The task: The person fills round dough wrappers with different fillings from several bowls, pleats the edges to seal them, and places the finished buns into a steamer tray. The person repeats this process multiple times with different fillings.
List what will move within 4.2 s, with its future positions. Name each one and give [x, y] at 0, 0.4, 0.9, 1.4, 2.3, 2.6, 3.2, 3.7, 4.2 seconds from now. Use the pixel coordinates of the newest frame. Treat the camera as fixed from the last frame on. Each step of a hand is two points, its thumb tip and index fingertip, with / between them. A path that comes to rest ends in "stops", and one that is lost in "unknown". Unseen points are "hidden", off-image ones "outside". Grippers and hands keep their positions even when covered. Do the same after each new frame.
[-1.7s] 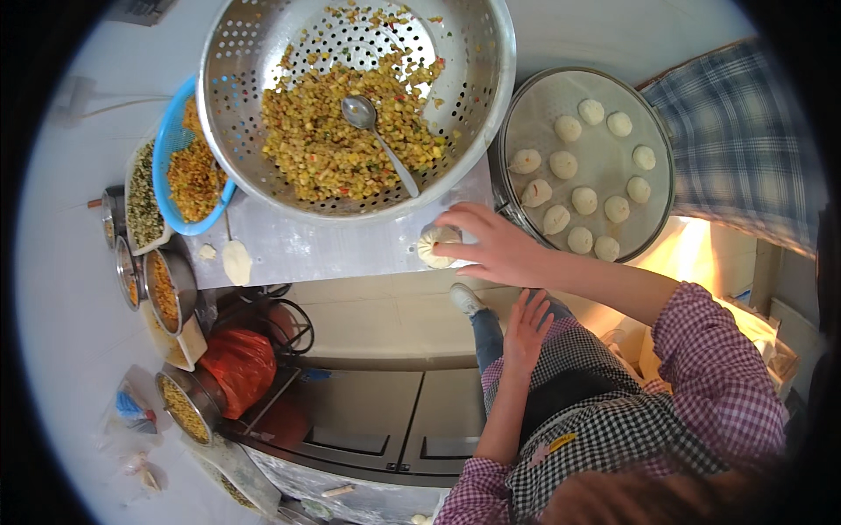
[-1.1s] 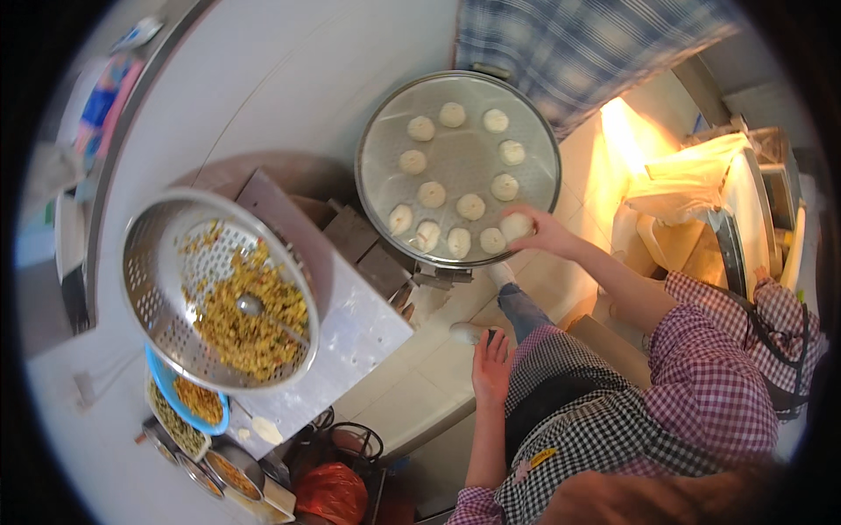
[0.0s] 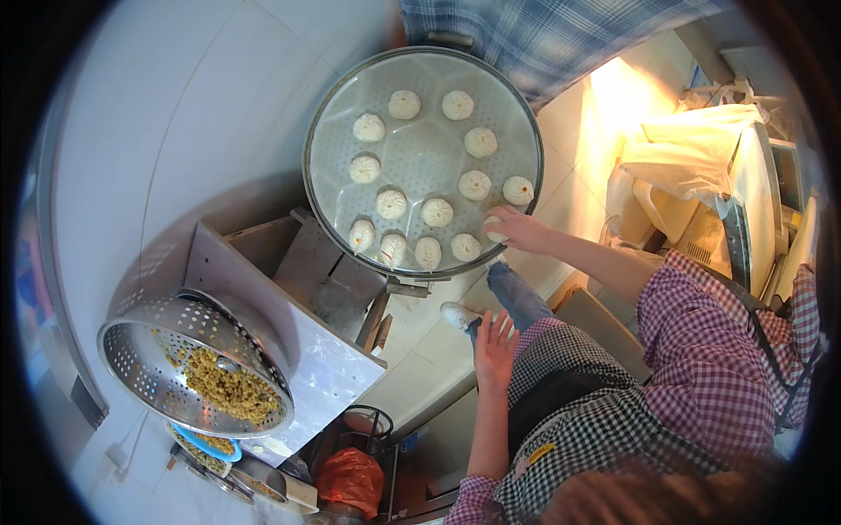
round pleated bun: [518, 190] [518, 190] [520, 190] [561, 221] stops
round pleated bun: [495, 226] [493, 223] [504, 278] stops
dough wrapper / leaf-shaped bun: [275, 441] [275, 441] [275, 441] [275, 441] [275, 441] [275, 441] [294, 421] [291, 442] [291, 460]
metal spoon: [243, 376] [243, 376] [243, 376] [243, 376] [243, 376] [243, 376] [243, 376] [243, 376] [253, 323]
left hand: [478, 328]/[490, 312] [483, 328]/[494, 313] [488, 324]/[500, 308] [496, 321]/[507, 306] [468, 358]/[477, 335] [413, 405]/[418, 380] [330, 446]/[332, 430] [295, 440]/[299, 421] [269, 458]/[276, 430]
right hand: [507, 243]/[484, 230] [503, 242]/[481, 220] [530, 208]/[503, 193] [512, 222]/[491, 210] [490, 259]/[461, 247] [429, 373]/[414, 368] [286, 411]/[281, 404] [280, 443]/[281, 430] [262, 400]/[252, 389]

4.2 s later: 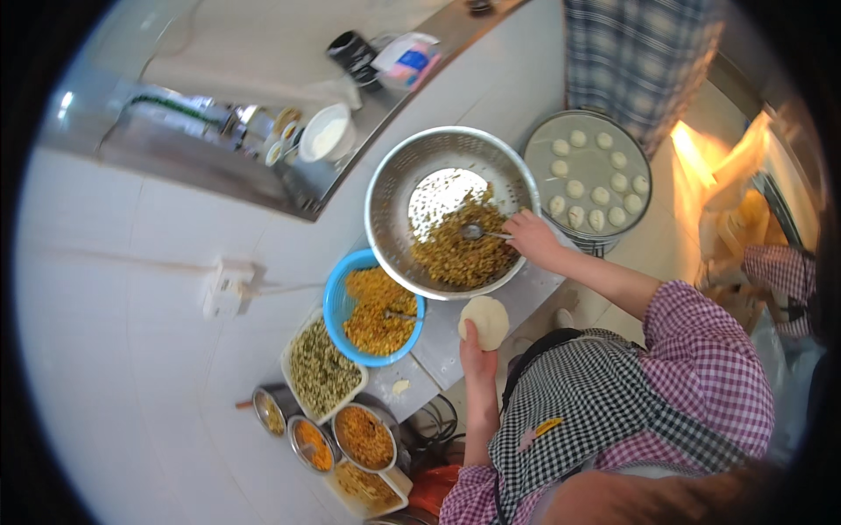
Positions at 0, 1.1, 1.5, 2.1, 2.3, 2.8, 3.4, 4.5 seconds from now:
dough wrapper / leaf-shaped bun: [484, 323] [445, 253] [439, 248] [451, 244] [447, 248] [433, 267] [443, 248] [445, 243]
metal spoon: [488, 234] [467, 254] [459, 262] [467, 246] [472, 233] [460, 243] [461, 250] [462, 240]
left hand: [465, 320]/[474, 308] [455, 252]/[438, 243] [427, 241]/[430, 243] [427, 239]/[438, 227] [420, 239]/[432, 230] [412, 265]/[421, 252] [418, 239]/[427, 229] [424, 238]/[433, 228]
right hand: [507, 240]/[505, 231] [472, 270]/[474, 264] [465, 269]/[465, 261] [486, 249]/[481, 253] [494, 235]/[489, 233] [475, 250]/[472, 246] [482, 250]/[478, 250] [487, 243]/[482, 241]

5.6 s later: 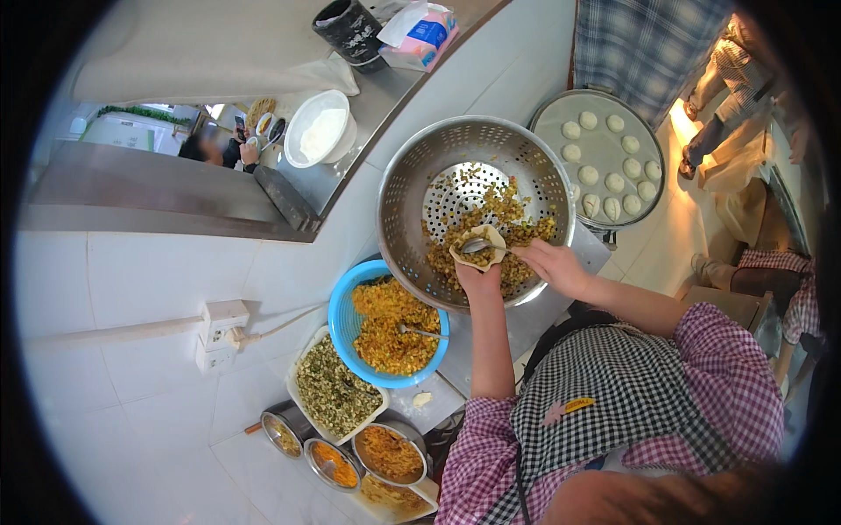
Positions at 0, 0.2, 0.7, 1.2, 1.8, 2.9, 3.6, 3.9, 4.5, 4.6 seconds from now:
dough wrapper / leaf-shaped bun: [478, 248] [473, 247] [475, 248] [473, 248] [479, 244] [494, 251] [485, 261] [477, 266] stops
metal spoon: [497, 247] [497, 240] [498, 246] [515, 243] [556, 236] stops
left hand: [451, 245]/[460, 230] [448, 243]/[457, 228] [446, 240]/[459, 227] [446, 247]/[457, 227] [461, 237]/[465, 215] [498, 261]/[475, 229] [491, 271]/[467, 241] [483, 275]/[460, 245] stops
right hand: [527, 262]/[516, 249] [533, 249]/[525, 240] [527, 240]/[521, 243] [505, 218]/[494, 232] [490, 296]/[473, 214] [557, 167]/[513, 179] [527, 177]/[491, 176] [527, 192]/[497, 206] [509, 219]/[506, 222] [509, 220]/[505, 218]

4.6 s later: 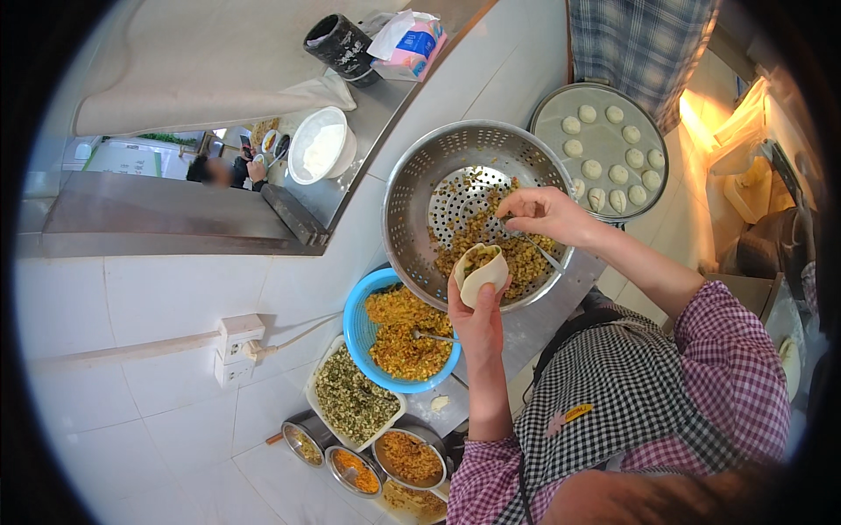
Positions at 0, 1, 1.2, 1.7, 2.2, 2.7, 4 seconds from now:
dough wrapper / leaf-shaped bun: [481, 274] [491, 286] [496, 284] [505, 284] [512, 281] [496, 275] [516, 282]
left hand: [487, 282]/[463, 254] [505, 302]/[480, 262] [513, 298]/[484, 256] [526, 294]/[500, 248] [528, 284]/[500, 237] [531, 297]/[489, 239] [553, 288]/[523, 238]
right hand: [509, 224]/[505, 222] [521, 278]/[513, 265] [522, 280]/[514, 266] [533, 280]/[526, 266] [533, 275]/[527, 262] [528, 263]/[524, 251] [541, 275]/[535, 263]

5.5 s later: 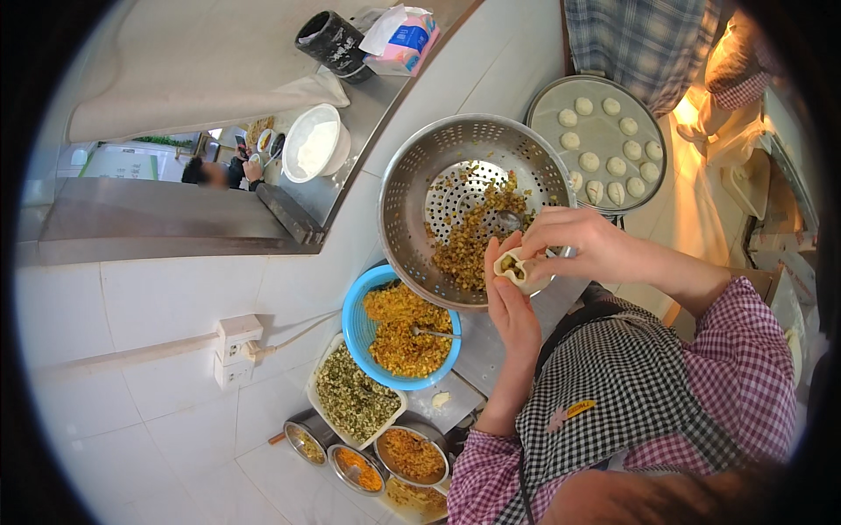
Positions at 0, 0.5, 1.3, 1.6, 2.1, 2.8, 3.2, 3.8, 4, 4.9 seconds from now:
dough wrapper / leaf-shaped bun: [516, 269] [528, 269] [528, 267] [529, 269] [526, 271] [530, 272] [521, 278] [509, 287] [510, 286] [490, 276]
left hand: [496, 277]/[496, 239] [509, 271]/[515, 236] [514, 270]/[518, 234] [513, 267]/[520, 234] [510, 282]/[515, 232] [510, 297]/[503, 233] [495, 294]/[497, 239] [474, 284]/[503, 254] [479, 278]/[510, 250] [447, 279]/[482, 254]
right hand: [537, 273]/[533, 258] [541, 265]/[537, 252] [541, 268]/[536, 255] [538, 271]/[538, 261] [538, 270]/[539, 259] [539, 276]/[540, 263] [529, 278]/[530, 265] [505, 333]/[486, 253] [489, 319]/[469, 254] [520, 290]/[522, 280]

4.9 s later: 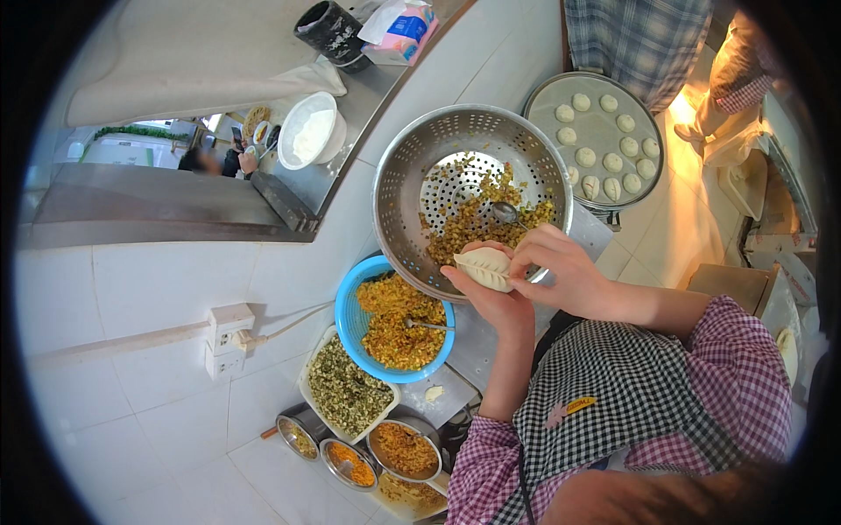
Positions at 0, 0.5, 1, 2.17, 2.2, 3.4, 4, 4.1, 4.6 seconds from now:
dough wrapper / leaf-shaped bun: [486, 268] [493, 267] [498, 267] [508, 279] [507, 281] [588, 289] [561, 239] [562, 239] [572, 237]
left hand: [442, 270]/[478, 245] [449, 269]/[481, 246] [459, 268]/[493, 246] [468, 287]/[491, 241] [467, 288]/[490, 242] [547, 275]/[582, 262] [557, 303]/[568, 299] [560, 301]/[570, 298] [539, 300]/[548, 294]
right hand: [517, 282]/[520, 272] [516, 279]/[523, 268] [516, 277]/[520, 265] [505, 271]/[501, 262] [504, 273]/[500, 263] [590, 309]/[567, 291] [568, 258]/[551, 247] [567, 254]/[550, 243] [597, 218]/[596, 211]

